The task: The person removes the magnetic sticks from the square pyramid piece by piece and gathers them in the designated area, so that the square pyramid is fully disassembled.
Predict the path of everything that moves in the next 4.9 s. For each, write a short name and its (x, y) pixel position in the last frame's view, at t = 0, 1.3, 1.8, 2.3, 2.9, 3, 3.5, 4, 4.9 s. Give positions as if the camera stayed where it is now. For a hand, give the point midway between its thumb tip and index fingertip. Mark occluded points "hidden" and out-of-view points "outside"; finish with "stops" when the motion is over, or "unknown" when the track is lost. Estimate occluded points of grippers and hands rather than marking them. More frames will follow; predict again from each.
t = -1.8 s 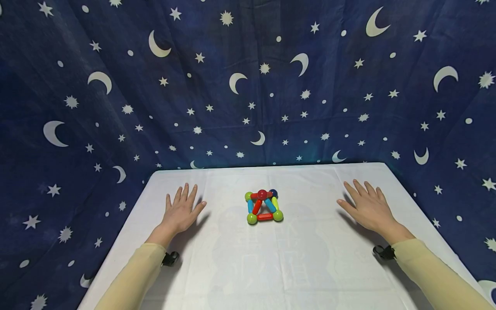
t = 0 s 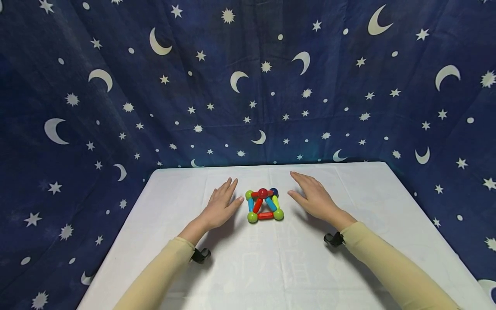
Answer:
left hand: (241, 189) (259, 202) (261, 206) (262, 206) (263, 201) stops
right hand: (292, 183) (267, 193) (265, 195) stops

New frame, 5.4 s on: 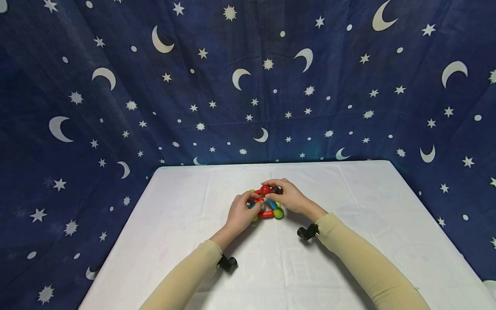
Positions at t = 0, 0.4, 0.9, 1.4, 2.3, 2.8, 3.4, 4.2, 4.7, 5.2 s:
left hand: (263, 202) (259, 196) (263, 193) (264, 194) (258, 191) (249, 200) (259, 201) (265, 200) (264, 199) (254, 217)

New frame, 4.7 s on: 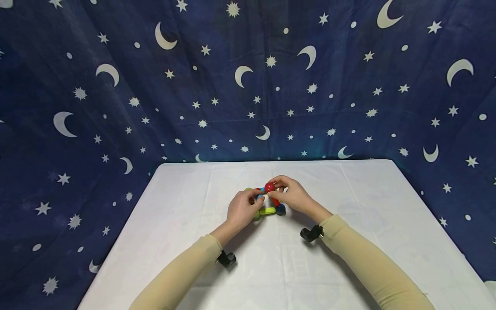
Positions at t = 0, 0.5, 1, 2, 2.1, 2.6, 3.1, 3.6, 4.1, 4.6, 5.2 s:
red magnetic ball: (270, 187) (270, 188) (272, 189) (266, 191) (266, 191) (266, 191) (266, 190) (272, 184) (309, 177) (318, 181) (311, 181)
red magnetic stick: (276, 202) (276, 202) (275, 202) (265, 206) stops
left hand: (265, 196) (255, 215) (253, 209) (269, 197) (269, 197) (269, 197) (269, 198) (270, 198) (267, 201) (249, 204) (243, 200)
right hand: (269, 189) (269, 188) (272, 190) (268, 192) (268, 191) (268, 190) (268, 191) (273, 185) (311, 177) (321, 182) (313, 181)

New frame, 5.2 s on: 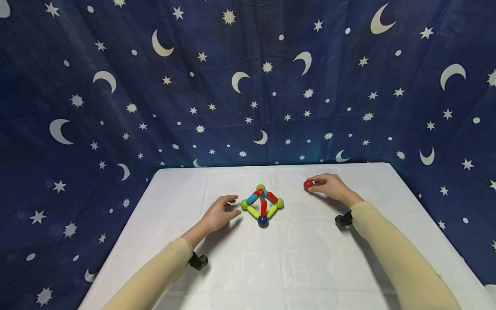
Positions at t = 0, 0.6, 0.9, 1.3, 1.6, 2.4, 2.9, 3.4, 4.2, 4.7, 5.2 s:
red magnetic stick: (263, 208) (263, 208) (264, 208) (265, 210) (266, 209) (268, 209) (275, 208) stops
left hand: (241, 204) (247, 203) (247, 205) (248, 207) (248, 207) (249, 208) (255, 215) (255, 210) (273, 213) stops
right hand: (311, 185) (310, 186) (311, 186) (311, 186) (311, 186) (306, 183) (290, 197) (283, 206) (271, 204) stops

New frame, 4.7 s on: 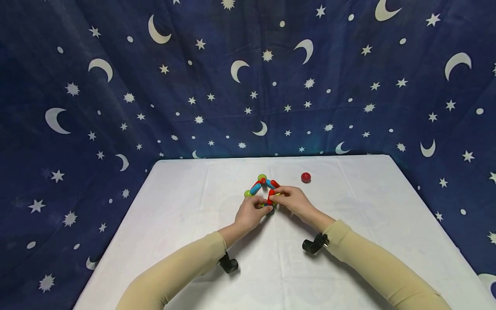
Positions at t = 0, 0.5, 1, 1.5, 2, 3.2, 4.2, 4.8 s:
red magnetic stick: (271, 197) (272, 197) (271, 197) (272, 196) (279, 196) (315, 194) stops
red magnetic stick: (275, 184) (275, 184) (275, 184) (276, 187) (276, 186) (274, 188) (266, 190) (261, 193)
left hand: (273, 207) (273, 207) (272, 207) (271, 207) (273, 211) (267, 207) (251, 201) (245, 193)
right hand: (272, 197) (273, 197) (273, 197) (273, 196) (280, 196) (315, 191) (312, 186) (268, 194)

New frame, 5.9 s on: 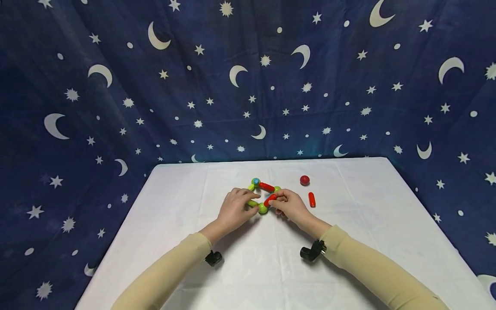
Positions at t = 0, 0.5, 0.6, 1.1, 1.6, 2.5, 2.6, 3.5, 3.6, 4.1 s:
red magnetic stick: (270, 200) (271, 200) (271, 201) (271, 200) (272, 200) (311, 189) (318, 191) (320, 201) stops
right hand: (272, 201) (273, 201) (273, 201) (273, 201) (274, 200) (314, 186) (320, 189) (321, 198) (321, 197) (325, 183)

